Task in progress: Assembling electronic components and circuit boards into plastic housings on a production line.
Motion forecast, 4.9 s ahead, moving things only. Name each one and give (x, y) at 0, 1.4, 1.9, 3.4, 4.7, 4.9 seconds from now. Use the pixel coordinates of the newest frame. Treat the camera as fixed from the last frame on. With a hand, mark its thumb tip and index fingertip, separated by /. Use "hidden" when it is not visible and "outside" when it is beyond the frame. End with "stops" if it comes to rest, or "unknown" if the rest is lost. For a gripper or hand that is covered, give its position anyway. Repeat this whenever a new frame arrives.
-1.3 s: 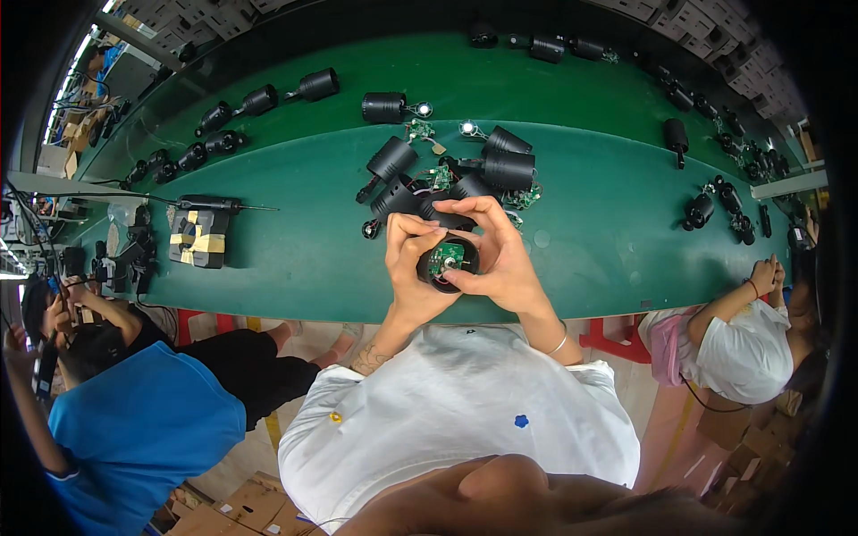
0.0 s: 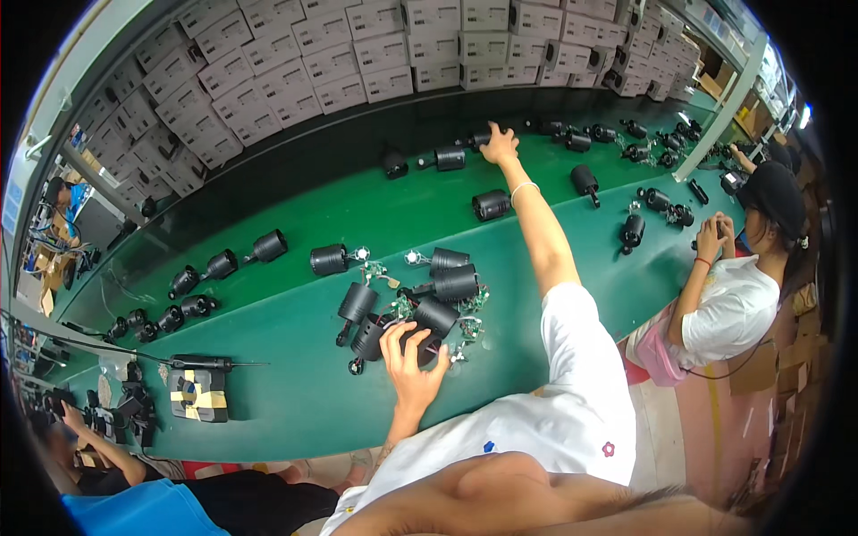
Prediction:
black cylindrical housing with circuit board: (422, 348) (418, 396) (438, 398) (460, 389) (462, 367) (463, 366)
black cylindrical housing with circuit board: (484, 139) (425, 316) (451, 306) stops
left hand: (445, 349)/(430, 335) (437, 414)/(422, 358) (450, 413)/(451, 361) (464, 405)/(438, 350) (481, 362)/(455, 329) (486, 357)/(460, 336)
right hand: (482, 149)/(489, 127) (443, 333)/(429, 321) (471, 338)/(461, 332) (464, 332)/(454, 322) (477, 367)/(474, 363) (476, 371)/(472, 367)

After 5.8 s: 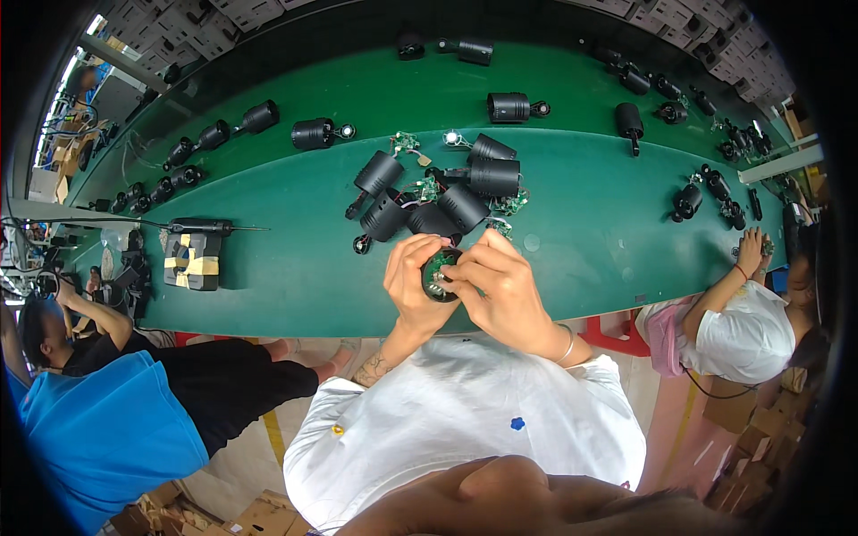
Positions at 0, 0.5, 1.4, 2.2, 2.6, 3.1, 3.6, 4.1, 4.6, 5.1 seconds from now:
black cylindrical housing with circuit board: (444, 275) (471, 274) (505, 272) (516, 265) (523, 256) (519, 260) (526, 267) (536, 262) (556, 254) (564, 247)
left hand: (460, 262)/(441, 242) (471, 263)/(451, 242) (481, 267)/(432, 218) (497, 269)/(456, 204) (495, 266)/(463, 210) (507, 271)/(475, 236) (492, 259)/(477, 245) (502, 249)/(487, 241) (519, 237)/(515, 221) (525, 234)/(518, 214)
right hand: (451, 284)/(448, 280) (460, 280)/(459, 273) (465, 286)/(462, 249) (476, 277)/(471, 243) (493, 264)/(497, 234) (487, 267)/(492, 258) (480, 276)/(483, 268) (493, 271)/(497, 260) (511, 247)/(515, 206) (519, 249)/(516, 204)

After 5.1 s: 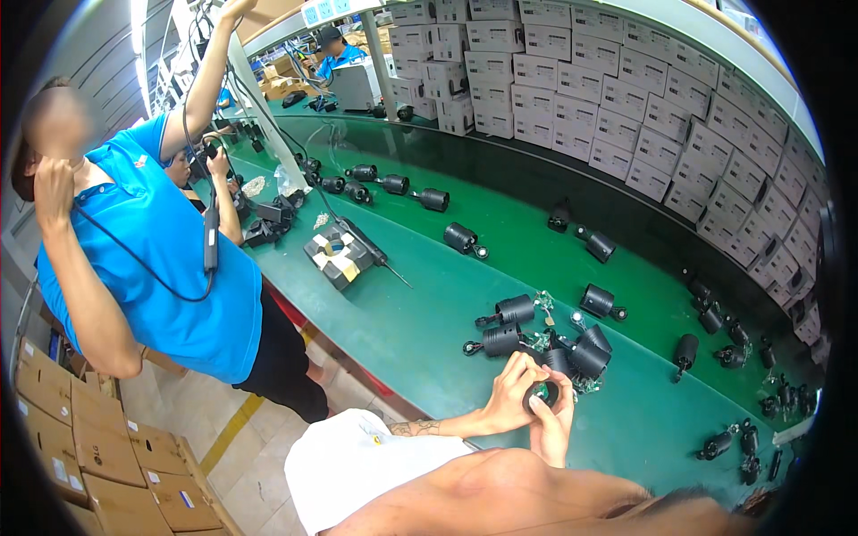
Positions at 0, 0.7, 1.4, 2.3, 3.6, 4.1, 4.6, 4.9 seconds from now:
black cylindrical housing with circuit board: (540, 395) (548, 400) (660, 348) (639, 308) stops
black cylindrical housing with mounting stem: (685, 351) (685, 351) (685, 351) (690, 347) (668, 329) stops
black cylindrical housing with circuit board: (704, 286) (704, 286) (704, 286) (704, 286) (704, 286) (701, 278) (696, 265) (690, 260)
left hand: (544, 398)/(547, 378) (549, 402)/(553, 381) (535, 388)/(531, 354) (537, 409)/(556, 369) (585, 527)/(699, 402) (557, 505)/(605, 339) (615, 397)/(649, 244) (599, 408)/(663, 258)
right hand: (530, 403)/(552, 372) (533, 409)/(558, 377) (645, 353)/(665, 341) (681, 356)/(699, 351) (645, 362)/(659, 347) (704, 293)/(712, 279) (678, 253)/(683, 247) (703, 257)/(705, 252)

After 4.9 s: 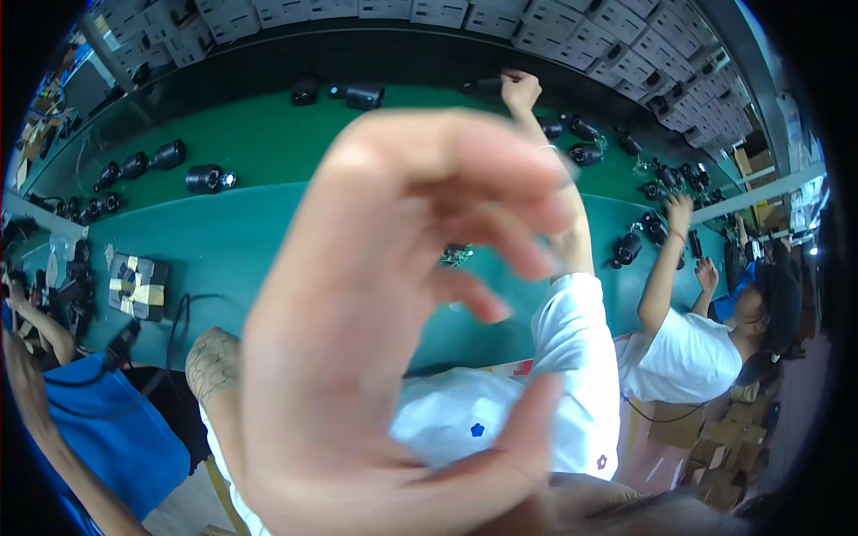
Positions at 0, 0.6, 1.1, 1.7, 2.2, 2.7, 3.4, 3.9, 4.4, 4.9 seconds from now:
black cylindrical housing with circuit board: (491, 87) (450, 340) (437, 357) (430, 347) (452, 382) (438, 352) (461, 350) (469, 357) (476, 360) (475, 352)
left hand: (533, 410)/(570, 138) (433, 344)/(421, 267) (426, 387)/(426, 312) (419, 381)/(405, 303) (429, 402)/(439, 329) (418, 375)/(412, 296) (440, 356)/(427, 287) (434, 378)/(432, 309) (437, 374)/(446, 306) (439, 377)/(439, 299)
right hand: (506, 80)/(506, 75) (453, 323)/(469, 332) (456, 290)/(450, 273) (464, 285)/(466, 288) (433, 292)/(453, 306) (422, 302)/(417, 297) (449, 314)/(459, 307) (456, 302)/(465, 291) (438, 324)/(444, 316) (468, 309)/(475, 302)

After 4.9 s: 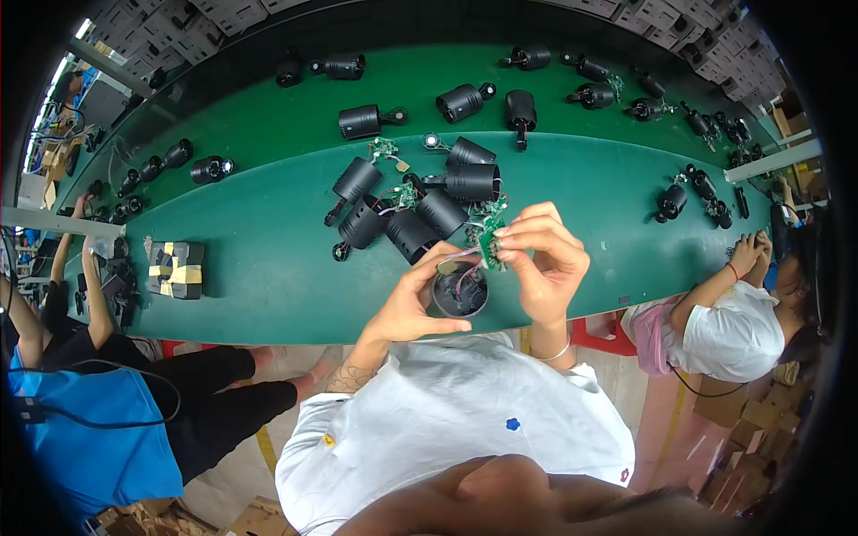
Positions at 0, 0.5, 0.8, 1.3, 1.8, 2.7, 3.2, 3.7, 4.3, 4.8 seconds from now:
black cylindrical housing with circuit board: (460, 289) (465, 289) (450, 270) (441, 275) (446, 270) (447, 268) (453, 278) (464, 262) (477, 264) (479, 275)
left hand: (466, 332)/(466, 250) (483, 306)/(451, 235) (474, 283)/(414, 217) (463, 267)/(402, 219) (459, 257)/(413, 210) (464, 262)/(443, 229) (465, 267)/(431, 230) (478, 264)/(437, 210) (490, 278)/(469, 224) (500, 282)/(474, 241)
right hand: (491, 256)/(496, 248) (477, 270)/(477, 266) (470, 277)/(467, 275) (459, 289)/(452, 289) (458, 280)/(449, 281) (458, 270)/(459, 251) (450, 289)/(445, 247) (461, 274)/(466, 239) (487, 263)/(492, 250) (487, 268)/(497, 247)

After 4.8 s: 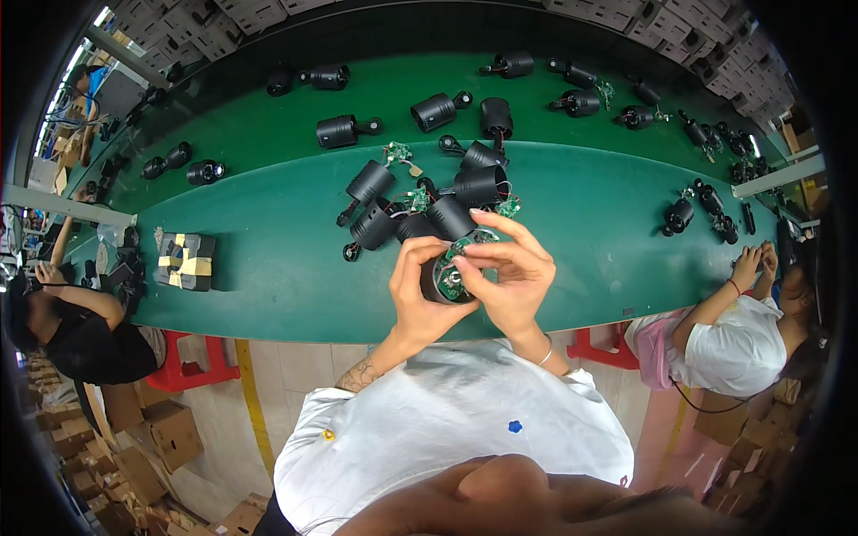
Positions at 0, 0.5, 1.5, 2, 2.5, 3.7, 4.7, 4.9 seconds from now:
black cylindrical housing with circuit board: (450, 277) (446, 278) (449, 281) (455, 276) (478, 251) (481, 215) (461, 253) (468, 252)
left hand: (475, 285)/(446, 244) (469, 274)/(438, 251) (467, 268)/(439, 257) (469, 274)/(449, 249) (470, 275)/(465, 251) (476, 246)/(469, 207) (480, 267)/(479, 231) (480, 271)/(486, 231)
right hand: (456, 271)/(466, 251) (446, 285)/(451, 276) (435, 288)/(451, 232) (448, 277)/(453, 221) (475, 253)/(500, 200) (492, 227)/(508, 192) (451, 263)/(444, 216) (453, 255)/(452, 212)

